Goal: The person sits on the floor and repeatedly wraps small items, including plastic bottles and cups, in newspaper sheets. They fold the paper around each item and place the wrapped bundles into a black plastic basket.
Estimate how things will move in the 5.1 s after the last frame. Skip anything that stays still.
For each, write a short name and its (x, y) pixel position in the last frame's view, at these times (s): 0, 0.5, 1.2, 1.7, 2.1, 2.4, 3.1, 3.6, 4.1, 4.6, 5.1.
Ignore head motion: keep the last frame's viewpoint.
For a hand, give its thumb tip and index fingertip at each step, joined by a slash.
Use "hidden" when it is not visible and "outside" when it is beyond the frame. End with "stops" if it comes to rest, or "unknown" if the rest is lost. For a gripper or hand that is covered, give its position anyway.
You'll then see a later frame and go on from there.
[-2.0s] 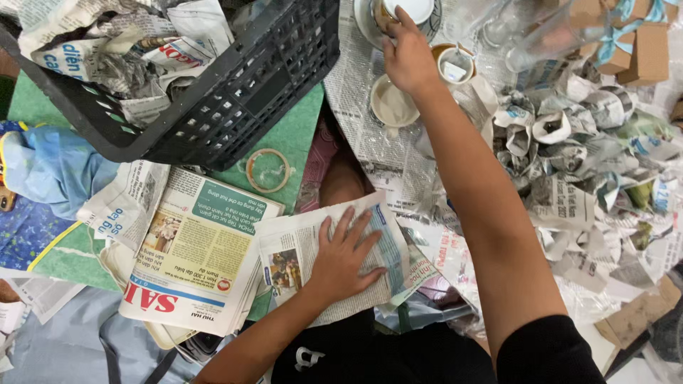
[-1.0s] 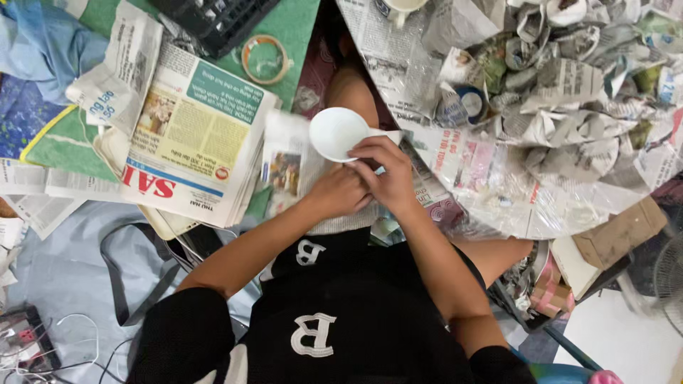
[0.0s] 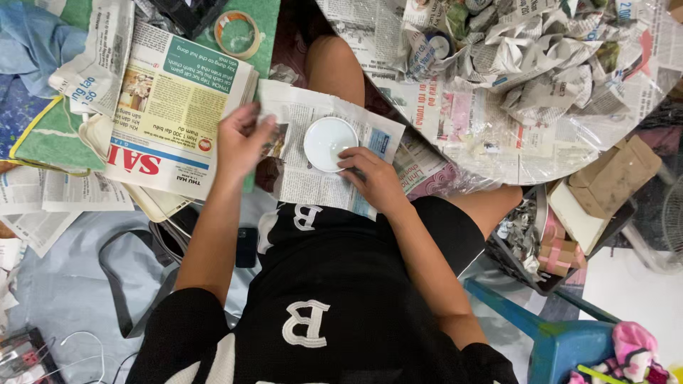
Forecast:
newspaper sheet with blue box and photo: (326, 151) (350, 163) (331, 147) (327, 162) (330, 161) (334, 163) (322, 158) (314, 164) (332, 138) (333, 136) (335, 132)
left hand: (273, 121)/(270, 107) (337, 181)/(337, 150) (337, 184)/(331, 164) (341, 128)/(339, 112) (335, 126)/(335, 114) (337, 128)/(338, 118) (323, 138)/(333, 117) (286, 185)/(284, 192) (342, 171)/(342, 140) (333, 176)/(335, 155) (336, 155)/(335, 147)
right hand: (340, 176)/(343, 165) (372, 151)/(389, 135) (337, 172)/(335, 143) (329, 182)/(335, 145) (348, 175)/(359, 157) (359, 162)/(360, 159) (340, 174)/(333, 139) (342, 171)/(334, 138) (341, 174)/(339, 143) (339, 184)/(341, 147) (344, 164)/(337, 150)

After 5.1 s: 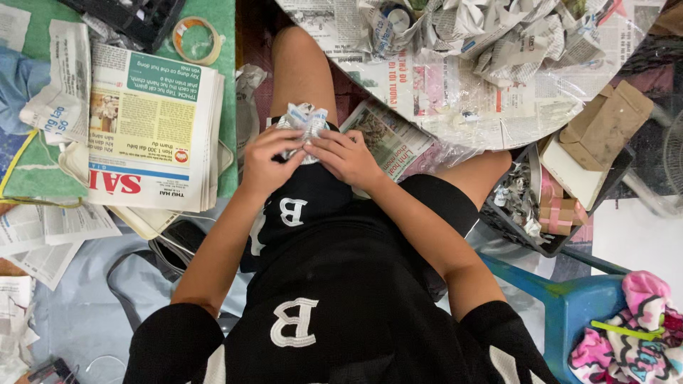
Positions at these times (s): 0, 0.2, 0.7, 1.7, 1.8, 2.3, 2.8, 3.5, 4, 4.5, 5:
newspaper sheet with blue box and photo: (302, 128) (304, 138) (439, 56) (469, 15) stops
newspaper sheet with red masthead: hidden hidden hidden hidden hidden outside outside (334, 142) (359, 168) (350, 165) (349, 127)
left hand: (306, 151)/(304, 143) (301, 171)/(302, 153) (341, 145)/(327, 113) (352, 143)/(362, 117) (337, 127)/(347, 106) outside outside (305, 123)/(303, 109) (350, 188)/(354, 153) (328, 153)/(324, 138) (295, 131)/(296, 125)
right hand: (319, 158)/(307, 145) (326, 160)/(311, 150) (456, 102)/(454, 87) (476, 13)/outside (396, 67)/(379, 45) (278, 149)/(259, 141) (269, 148)/(250, 134) (350, 153)/(348, 127) (369, 170)/(371, 156) (373, 170)/(380, 154) (392, 153)/(386, 141)

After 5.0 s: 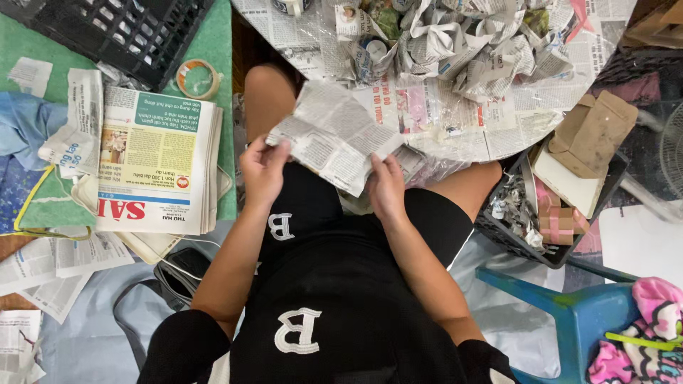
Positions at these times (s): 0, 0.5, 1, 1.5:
newspaper sheet with red masthead: (335, 134) (319, 161) (291, 140) (258, 154)
left hand: (283, 140)/(285, 134) (321, 174)/(318, 153) (239, 143)/(238, 137) (310, 155)/(294, 125)
right hand: (378, 157)/(371, 147) (340, 189)/(351, 195) (353, 149)/(353, 144) (321, 167)/(326, 160)

